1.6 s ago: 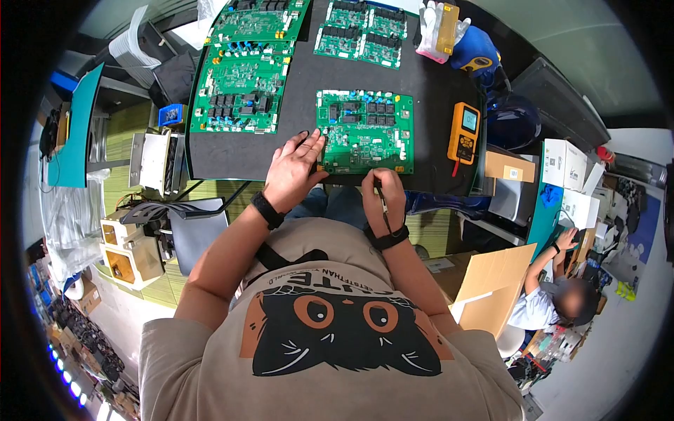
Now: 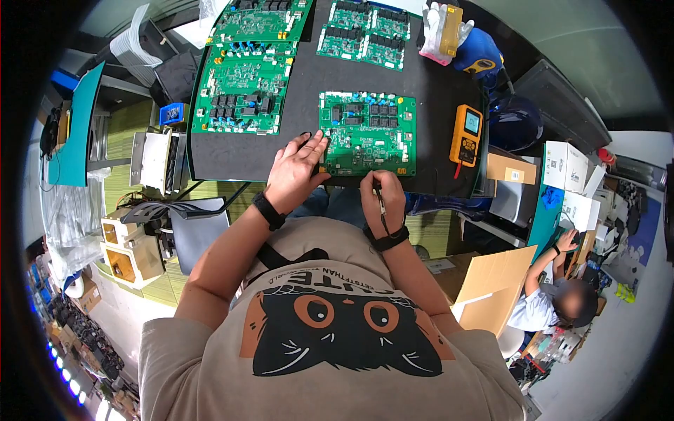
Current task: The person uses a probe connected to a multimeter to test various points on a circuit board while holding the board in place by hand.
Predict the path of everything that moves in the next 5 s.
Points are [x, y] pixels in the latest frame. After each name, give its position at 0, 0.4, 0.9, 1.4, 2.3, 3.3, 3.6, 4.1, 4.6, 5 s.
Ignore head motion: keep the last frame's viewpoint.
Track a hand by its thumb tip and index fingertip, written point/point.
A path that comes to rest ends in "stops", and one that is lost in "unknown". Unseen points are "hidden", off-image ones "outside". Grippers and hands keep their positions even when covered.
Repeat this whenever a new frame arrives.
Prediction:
black test probe: [380, 200] [379, 200] [382, 199] [383, 199] [392, 191] [386, 192] [383, 191] [388, 186] [395, 167] [401, 156]
right hand: [368, 176]/[374, 176] [368, 177]/[374, 175] [369, 176]/[374, 176] [371, 174]/[374, 177] [372, 174]/[376, 173] [369, 172]/[375, 173] [367, 171]/[372, 173] [369, 170]/[374, 171] [372, 167]/[375, 156] [376, 161]/[374, 154]

